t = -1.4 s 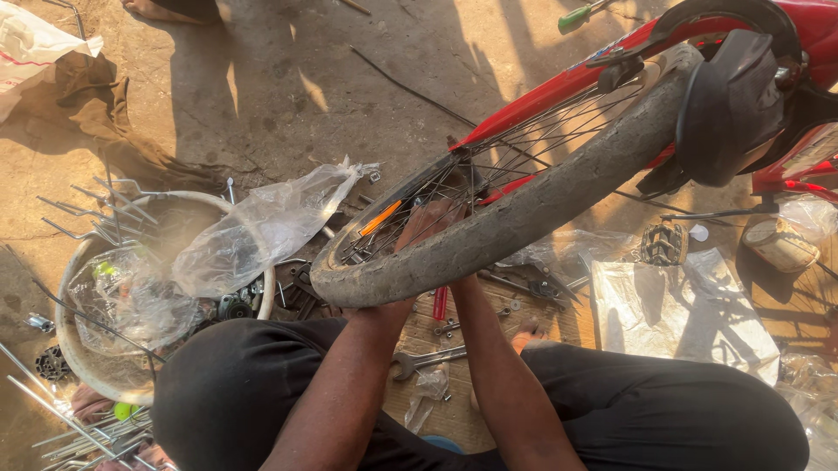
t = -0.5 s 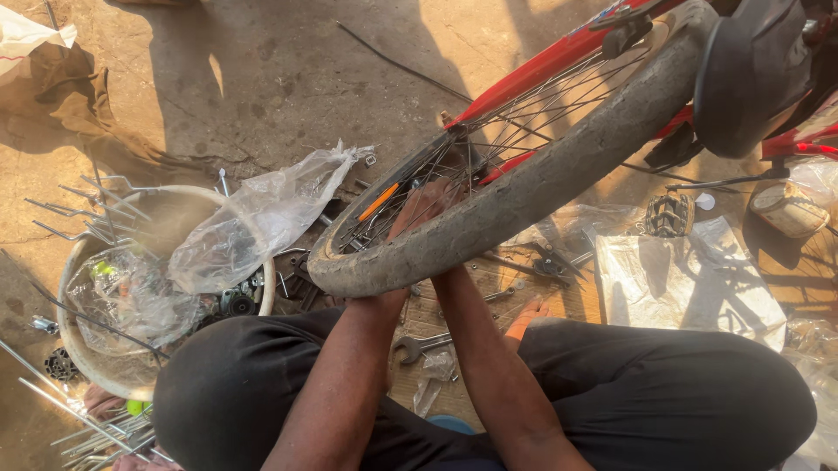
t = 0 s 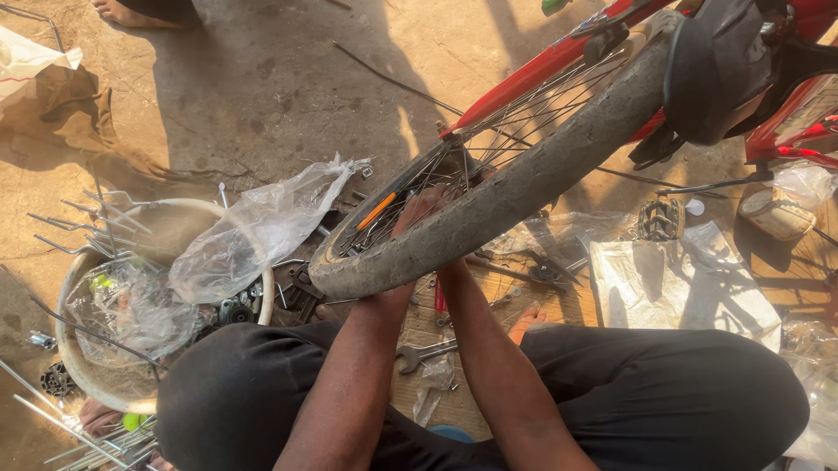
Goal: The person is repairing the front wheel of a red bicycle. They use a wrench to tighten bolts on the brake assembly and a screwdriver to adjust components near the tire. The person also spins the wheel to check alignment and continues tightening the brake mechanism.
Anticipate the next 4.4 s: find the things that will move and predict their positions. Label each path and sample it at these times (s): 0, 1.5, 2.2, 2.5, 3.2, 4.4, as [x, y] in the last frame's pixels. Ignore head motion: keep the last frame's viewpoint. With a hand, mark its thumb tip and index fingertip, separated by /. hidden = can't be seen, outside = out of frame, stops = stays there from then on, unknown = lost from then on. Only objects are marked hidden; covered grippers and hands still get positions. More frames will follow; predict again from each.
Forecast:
left hand: [444, 221]/[448, 196] [446, 222]/[449, 198] [450, 220]/[454, 193] [454, 230]/[457, 198] [451, 221]/[453, 198] [473, 231]/[462, 210]
right hand: [421, 206]/[429, 199] [426, 209]/[441, 212] [439, 208]/[451, 208] [484, 198]/[487, 202] [458, 222]/[448, 217] [502, 184]/[487, 185]

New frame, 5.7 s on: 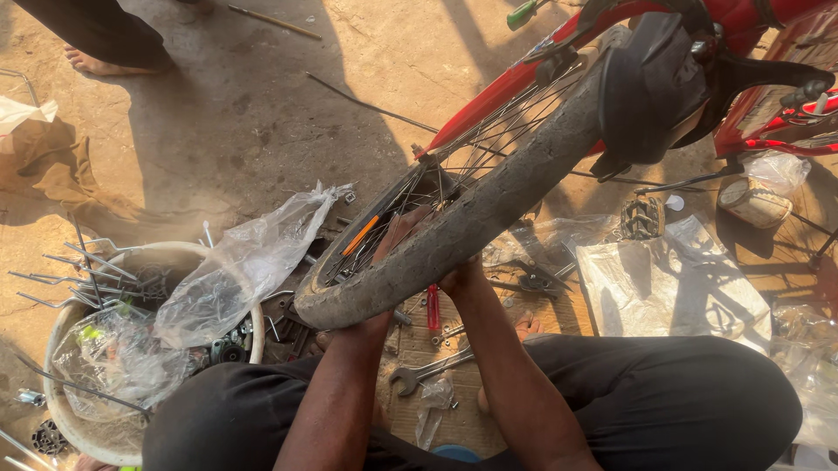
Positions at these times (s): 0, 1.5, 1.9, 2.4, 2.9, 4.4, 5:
front wheel of red bicycle: [471, 190] [451, 194] [427, 184] [419, 188] [433, 182] [479, 179] [495, 181]
small silver wrench: hidden hidden hidden hidden hidden [474, 213] [509, 214]
left hand: [430, 241]/[430, 213] [441, 242]/[435, 210] [454, 228]/[436, 206] [499, 275]/[484, 246] [504, 214]/[495, 209] [505, 195]/[471, 113] [524, 159]/[477, 116]
right hand: [455, 228]/[425, 219] [477, 251]/[479, 244] [448, 309]/[446, 306] [482, 254]/[491, 250] [410, 270]/[415, 254] [467, 221]/[465, 216] [467, 223]/[477, 215]

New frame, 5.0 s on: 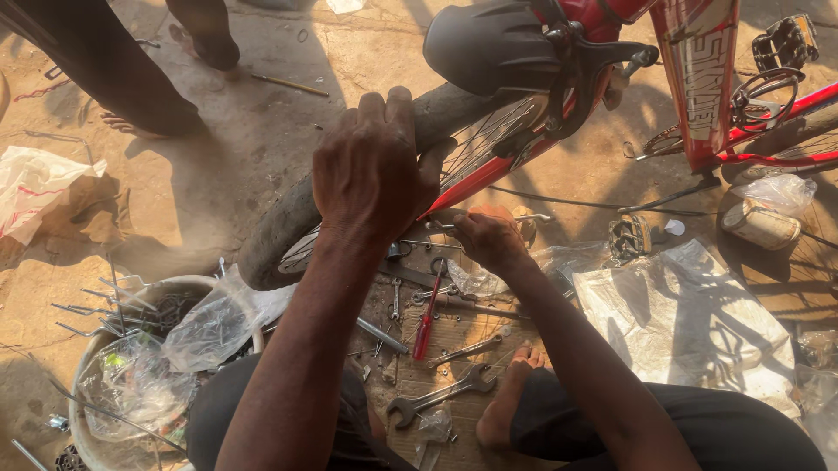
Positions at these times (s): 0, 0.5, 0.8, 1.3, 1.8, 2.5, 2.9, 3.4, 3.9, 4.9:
front wheel of red bicycle: [426, 164] [392, 147] [420, 154] [429, 156] [445, 156] [430, 146] [432, 143] [431, 149] [436, 144] [442, 133]
small silver wrench: [487, 222] [471, 234] [474, 234] [501, 209] [497, 211] [492, 202] [494, 208] [473, 251] [456, 232] [483, 185]
left hand: [449, 143]/[400, 109] [438, 144]/[392, 125] [454, 158]/[436, 110] [499, 116]/[561, 77] [547, 98]/[567, 74] [559, 69]/[556, 63] [571, 66]/[574, 66] [562, 78]/[566, 73] [566, 75]/[571, 68] [561, 81]/[565, 69]
right hand: [448, 233]/[457, 225] [450, 232]/[451, 220] [469, 230]/[470, 226] [509, 194]/[499, 193] [513, 194]/[499, 196] [506, 193]/[500, 192] [532, 191]/[520, 197] [451, 241]/[453, 241] [438, 223]/[433, 227] [506, 184]/[492, 189]

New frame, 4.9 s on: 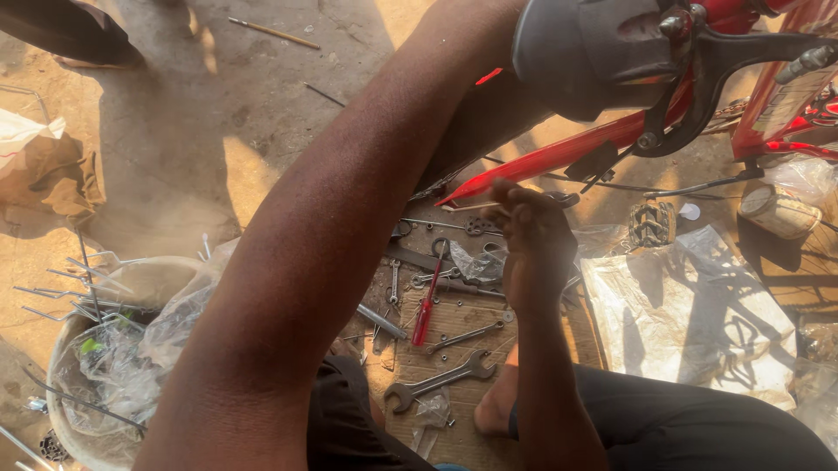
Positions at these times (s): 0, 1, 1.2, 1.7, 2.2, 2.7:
front wheel of red bicycle: [458, 137] [440, 183] [446, 157] [421, 182] [424, 183] [432, 173]
small silver wrench: [508, 203] [489, 244] [475, 224] [498, 207] [494, 210] [488, 229]
left hand: [615, 80]/[619, 63] [576, 30]/[586, 40] [581, 47]/[586, 27] [512, 158]/[471, 119] [476, 186]/[412, 153] [485, 186]/[420, 126]
right hand: [537, 205]/[517, 207] [455, 241]/[453, 225] [442, 225]/[449, 210] [456, 227]/[467, 201] [489, 185]/[492, 170] [461, 211]/[461, 198]

